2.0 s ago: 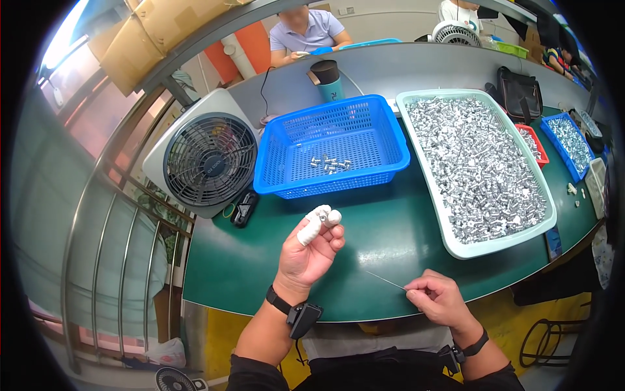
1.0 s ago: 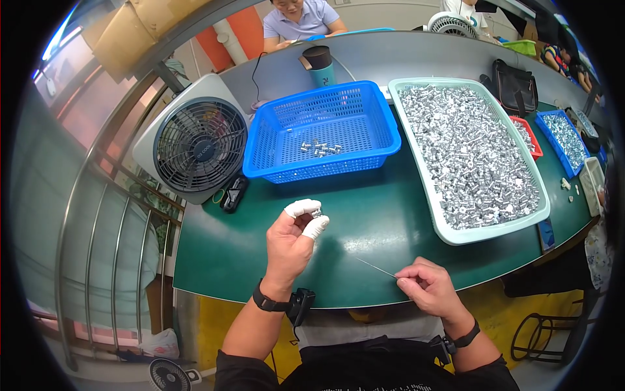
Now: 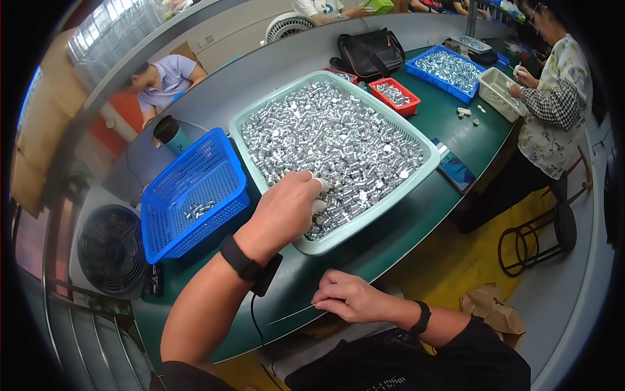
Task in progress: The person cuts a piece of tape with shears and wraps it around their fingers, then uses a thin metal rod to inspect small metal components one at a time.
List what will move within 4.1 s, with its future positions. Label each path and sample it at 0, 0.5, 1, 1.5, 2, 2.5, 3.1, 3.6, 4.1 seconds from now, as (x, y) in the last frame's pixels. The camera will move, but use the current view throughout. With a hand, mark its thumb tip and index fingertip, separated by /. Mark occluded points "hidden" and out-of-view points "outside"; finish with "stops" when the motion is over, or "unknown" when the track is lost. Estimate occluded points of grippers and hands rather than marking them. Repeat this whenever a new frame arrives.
thin metal rod: (294, 314) (292, 304) (270, 299) (272, 302) (275, 304) (284, 315) (286, 308) (287, 301) (285, 316)
small silver metal component: hidden (300, 195) (233, 292) (244, 292) (252, 302) (266, 315) (266, 303) hidden hidden
left hand: (313, 206)/(319, 189) (298, 212)/(300, 201) (227, 299)/(230, 283) (239, 298)/(241, 285) (248, 308)/(251, 296) (263, 317)/(265, 309) (265, 302)/(265, 305) (268, 295)/(268, 305) (266, 308)/(266, 303)
right hand: (319, 307)/(315, 303) (321, 306)/(318, 301) (302, 310)/(294, 307) (299, 311)/(292, 309) (305, 309)/(299, 306) (312, 324)/(302, 315) (306, 309)/(300, 304) (310, 301)/(304, 300) (302, 310)/(298, 306)

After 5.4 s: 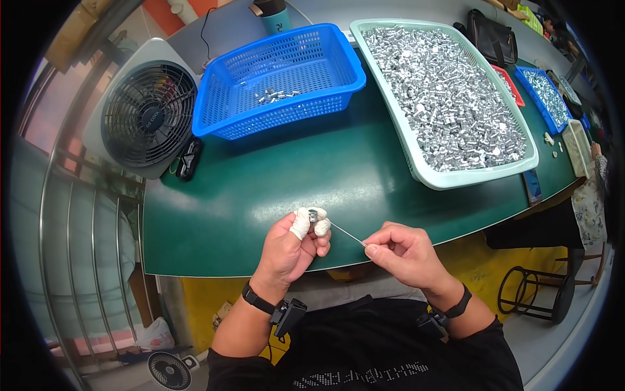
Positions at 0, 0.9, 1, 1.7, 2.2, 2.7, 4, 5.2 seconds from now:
thin metal rod: (347, 233) (351, 233) (350, 234) (346, 237) (353, 238) (342, 234) (340, 244) (357, 225)
small silver metal component: (313, 216) (319, 217) (319, 218) hidden hidden (296, 220) (309, 235) (278, 231)
left hand: (304, 215)/(324, 216) (309, 212)/(329, 220) (309, 213)/(328, 220) (327, 225)/(329, 233) (322, 227)/(333, 232) (284, 220)/(291, 209) (301, 239)/(309, 232) (273, 234)/(273, 227)
right hand: (370, 251)/(366, 250) (375, 251)/(372, 249) (375, 251)/(371, 250) (362, 252)/(364, 247) (362, 250)/(369, 245) (371, 253)/(366, 250) (363, 257)/(360, 257) (389, 239)/(385, 237)

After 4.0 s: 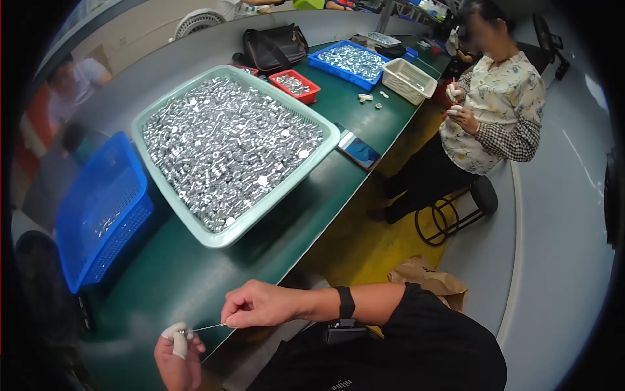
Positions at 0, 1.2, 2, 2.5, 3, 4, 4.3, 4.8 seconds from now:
thin metal rod: (207, 327) (209, 304) (211, 305) (213, 304) (212, 304) (215, 310) (210, 318) (230, 306)
small silver metal component: (185, 332) (169, 340) (142, 337) (142, 330) (139, 325) (84, 255) hidden hidden
left hand: (181, 339)/(182, 330) (168, 345)/(163, 339) (144, 344)/(136, 326) (144, 338)/(136, 319) (144, 331)/(135, 316) (94, 261)/(86, 255) (98, 234)/(87, 225) (203, 187)/(195, 180)
right hand: (231, 326)/(230, 326) (239, 300)/(235, 301) (242, 302)/(238, 302) (241, 302)/(237, 301) (241, 302)/(237, 302) (238, 305)/(234, 303) (238, 309)/(236, 307) (253, 298)/(252, 297)

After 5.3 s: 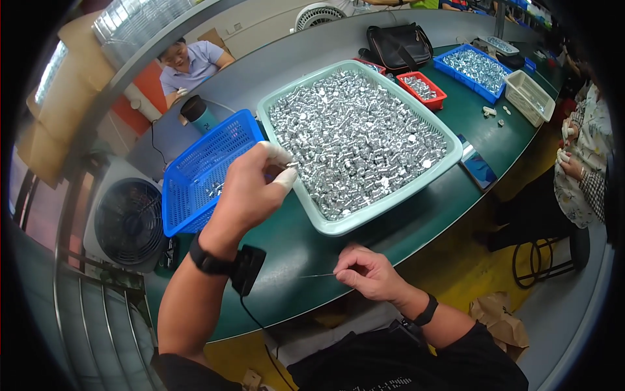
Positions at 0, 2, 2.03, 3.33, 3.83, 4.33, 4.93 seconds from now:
thin metal rod: (317, 276) (285, 300) (286, 303) (294, 293) (285, 286) (280, 293) (282, 299)
small silver metal component: (291, 164) (267, 297) (270, 299) hidden (248, 282) (254, 285) (266, 293)
left hand: (291, 177)/(286, 168) (263, 299)/(266, 287) (265, 300)/(268, 288) (275, 289)/(277, 294) (243, 286)/(250, 280) (246, 287)/(260, 285) (257, 291)/(268, 293)
right hand: (339, 276)/(337, 274) (304, 306)/(306, 305) (304, 307)/(306, 306) (308, 305)/(310, 304) (310, 299)/(310, 297) (302, 303)/(302, 302) (299, 307)/(303, 311)

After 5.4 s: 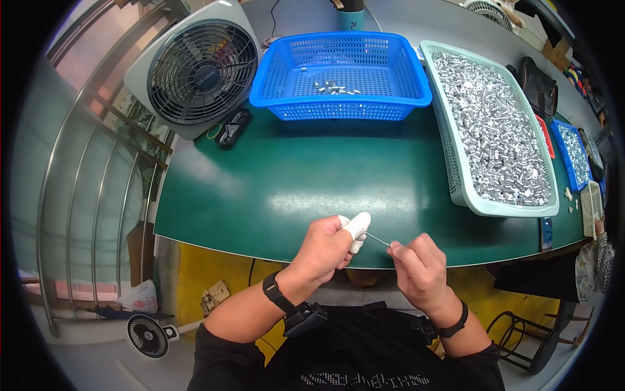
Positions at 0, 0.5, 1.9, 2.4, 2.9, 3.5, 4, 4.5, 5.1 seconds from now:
thin metal rod: (377, 239) (377, 257) (370, 252) (364, 251) (406, 226) (391, 226) (392, 228) (393, 226) (375, 256)
small silver metal component: hidden hidden (344, 235) (336, 235) (323, 198) (320, 213) (325, 189) (337, 169) hidden
left hand: (365, 221)/(361, 238) (366, 245)/(365, 245) (339, 239)/(345, 226) (335, 241)/(340, 231) (319, 204)/(319, 196) (312, 214)/(312, 205) (328, 198)/(330, 181) (342, 180)/(340, 165) (339, 80)/(335, 67)
right hand: (396, 251)/(400, 252) (387, 271)/(390, 267) (391, 271)/(389, 269) (385, 266)/(382, 265) (419, 241)/(419, 241) (413, 247)/(413, 245) (414, 248)/(415, 246) (414, 248)/(415, 245) (404, 255)/(407, 251)

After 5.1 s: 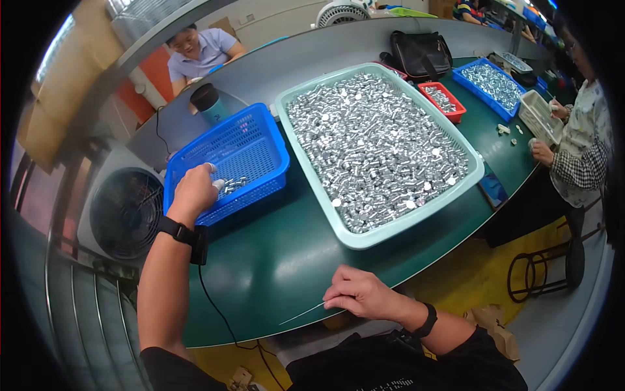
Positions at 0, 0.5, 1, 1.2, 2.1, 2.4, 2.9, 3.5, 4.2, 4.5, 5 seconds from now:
thin metal rod: (303, 314) (330, 326) (351, 300) (328, 274) (291, 299) (294, 301) (296, 303) (306, 303) (296, 298) (296, 301) (301, 304)
small silver metal component: hidden hidden (293, 168) (237, 249) (260, 287) (266, 290) (270, 294) (291, 300) (265, 287) (262, 291) (276, 295)
left hand: (220, 182)/(213, 171) (349, 167)/(360, 153) (290, 175)/(300, 163) (228, 252)/(239, 235) (257, 295)/(258, 280) (265, 299)/(263, 286) (269, 303)/(267, 290) (290, 306)/(291, 302) (261, 294)/(263, 281) (255, 294)/(266, 288) (269, 295)/(281, 293)
right hand: (330, 302)/(331, 298) (349, 311)/(347, 306) (364, 305)/(361, 302) (352, 295)/(349, 293) (318, 313)/(315, 311) (320, 314)/(317, 311) (321, 316)/(319, 315) (328, 305)/(325, 303) (327, 311)/(326, 312) (322, 312)/(320, 312) (320, 313)/(321, 312)

